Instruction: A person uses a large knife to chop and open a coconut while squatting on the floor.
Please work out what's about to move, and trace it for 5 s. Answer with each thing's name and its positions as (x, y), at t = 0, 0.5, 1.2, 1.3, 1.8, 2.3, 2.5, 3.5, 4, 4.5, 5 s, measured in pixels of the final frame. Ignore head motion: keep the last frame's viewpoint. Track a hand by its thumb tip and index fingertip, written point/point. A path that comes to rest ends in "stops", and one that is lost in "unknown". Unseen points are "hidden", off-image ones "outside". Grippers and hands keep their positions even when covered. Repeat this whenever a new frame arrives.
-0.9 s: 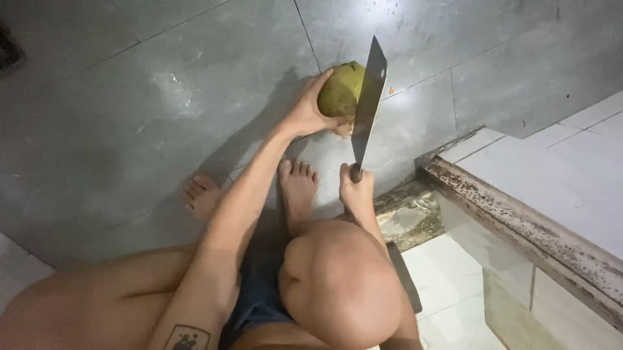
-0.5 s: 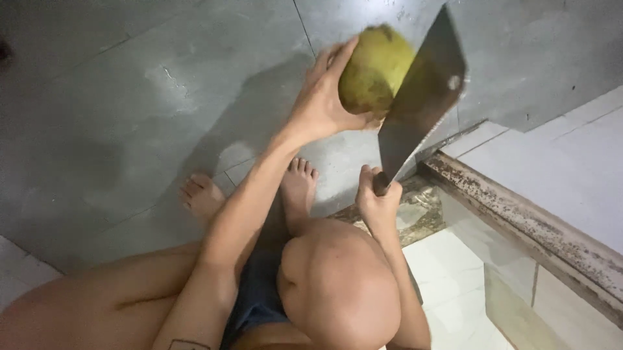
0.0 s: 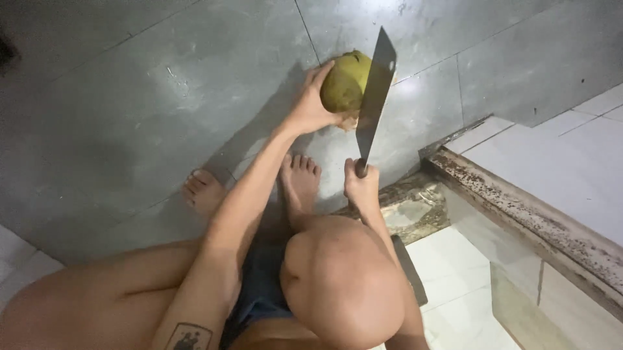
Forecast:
green coconut: (347, 87) (373, 71) (348, 98) (347, 99) (348, 94) (363, 77) (361, 74) (329, 55) (315, 85) (315, 88) (316, 83)
steel cleaver with wooden handle: (375, 99) (402, 104) (378, 111) (378, 112) (386, 101) (410, 89) (409, 87) (388, 118) stops
left hand: (351, 120)/(333, 67) (374, 130)/(349, 53) (351, 127)/(337, 70) (351, 127)/(337, 70) (351, 122)/(334, 67) (368, 85)/(340, 46) (364, 78)/(339, 46) (329, 74)/(316, 31) (306, 125)/(302, 77) (317, 110)/(303, 54) (316, 113)/(291, 50)
right hand: (349, 162)/(355, 184) (360, 168)/(359, 179) (347, 173)/(358, 190) (348, 173)/(358, 191) (366, 160)/(360, 186) (376, 151)/(367, 169) (379, 147)/(367, 173) (366, 159)/(377, 160) (313, 106)/(348, 67) (302, 119)/(343, 72) (304, 121)/(344, 66)

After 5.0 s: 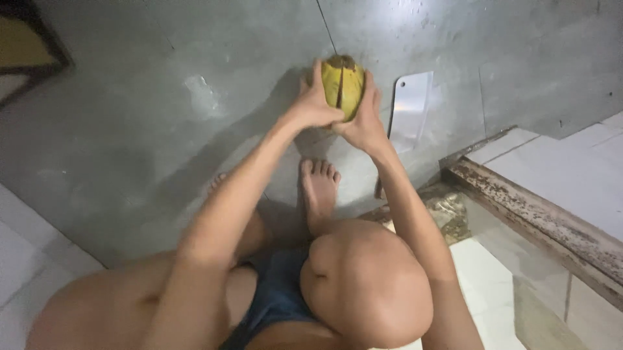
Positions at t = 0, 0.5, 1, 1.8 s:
green coconut: (342, 89) (348, 91) (343, 85) (333, 105)
left hand: (340, 118)/(319, 59) (343, 114)/(326, 58) (322, 106)/(319, 55) (277, 80)/(307, 80)
right hand: (330, 125)/(369, 74) (335, 118)/(370, 70) (360, 107)/(370, 59) (401, 110)/(371, 88)

